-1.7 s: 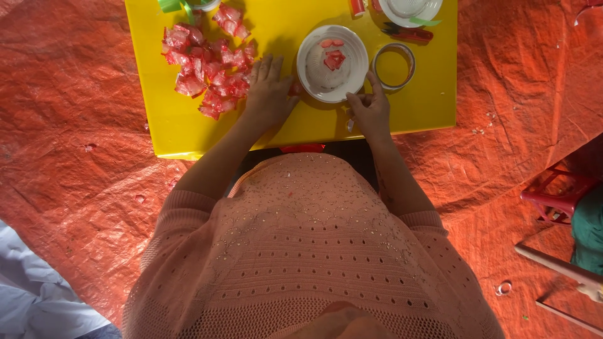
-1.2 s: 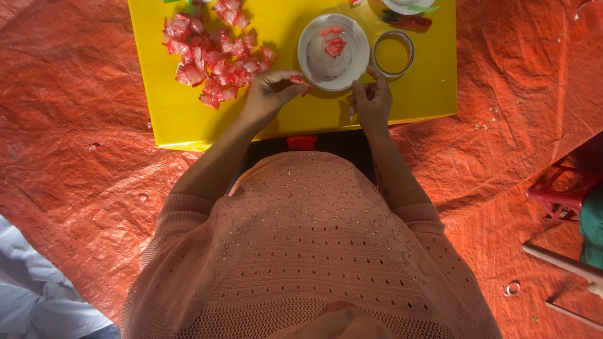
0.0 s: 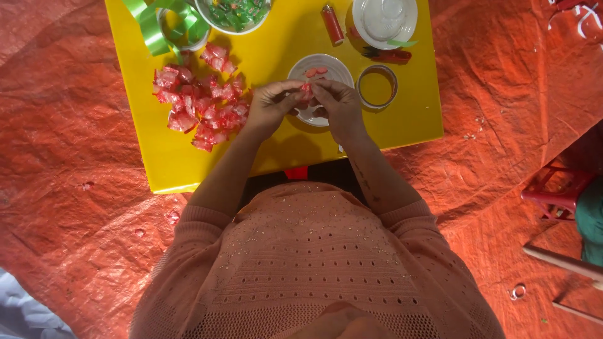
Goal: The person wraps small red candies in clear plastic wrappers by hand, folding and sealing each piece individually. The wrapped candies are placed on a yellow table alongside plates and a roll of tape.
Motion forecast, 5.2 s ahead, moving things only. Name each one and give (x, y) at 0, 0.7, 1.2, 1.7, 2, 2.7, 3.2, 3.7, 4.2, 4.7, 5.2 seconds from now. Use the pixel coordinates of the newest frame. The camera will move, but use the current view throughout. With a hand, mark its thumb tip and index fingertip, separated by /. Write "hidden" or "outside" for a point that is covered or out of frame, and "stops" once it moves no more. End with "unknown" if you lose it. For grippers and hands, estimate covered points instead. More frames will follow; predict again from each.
small red wrapper piece: (306, 90) (297, 130) (310, 146) (311, 142) (309, 138) (307, 145) (306, 137) (309, 147) (305, 144) (294, 93) (301, 77)
left hand: (302, 94)/(304, 84) (295, 135)/(296, 127) (309, 150)/(311, 145) (310, 145)/(313, 140) (311, 147)/(313, 137) (307, 151)/(305, 143) (304, 144)/(303, 136) (311, 152)/(310, 142) (304, 148)/(302, 143) (296, 103)/(293, 84) (303, 83)/(306, 71)
right hand: (316, 87)/(309, 84) (303, 130)/(299, 126) (314, 145)/(313, 145) (315, 142)/(314, 140) (318, 139)/(315, 134) (312, 133)/(307, 137) (312, 132)/(306, 131) (313, 136)/(310, 143) (309, 134)/(303, 141) (332, 103)/(335, 92) (319, 100)/(329, 72)

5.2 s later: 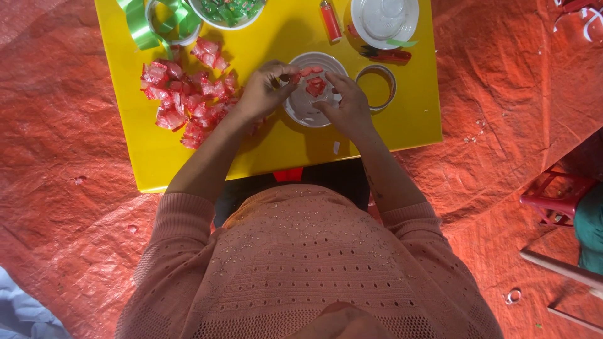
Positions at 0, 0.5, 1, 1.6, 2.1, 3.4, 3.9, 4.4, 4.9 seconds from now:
small red wrapper piece: (296, 78) (295, 84) (293, 84) (294, 83) (294, 85) (295, 86) (296, 91) stops
left hand: (297, 84)/(301, 72) (296, 89)/(298, 77) (293, 88)/(296, 81) (290, 87)/(295, 80) (292, 88)/(298, 77) (294, 92)/(297, 80) (289, 92)/(294, 79) (292, 98)/(295, 87) (282, 116)/(287, 107)

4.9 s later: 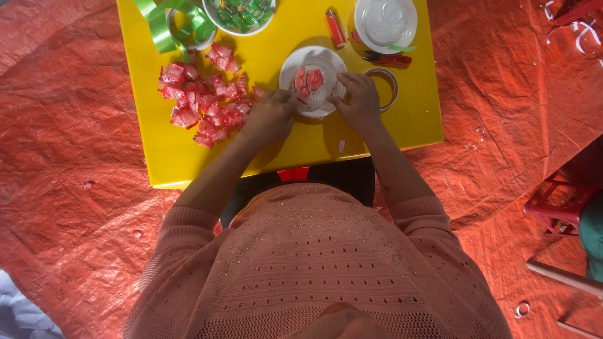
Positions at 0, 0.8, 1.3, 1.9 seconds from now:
small red wrapper piece: (303, 93) (320, 103) stops
left hand: (290, 115)/(295, 106) (303, 104)/(299, 82) (308, 104)/(306, 83) (308, 103)/(305, 83)
right hand: (326, 97)/(336, 75) (315, 106)/(323, 93) (319, 105)/(324, 100) (320, 105)/(323, 101)

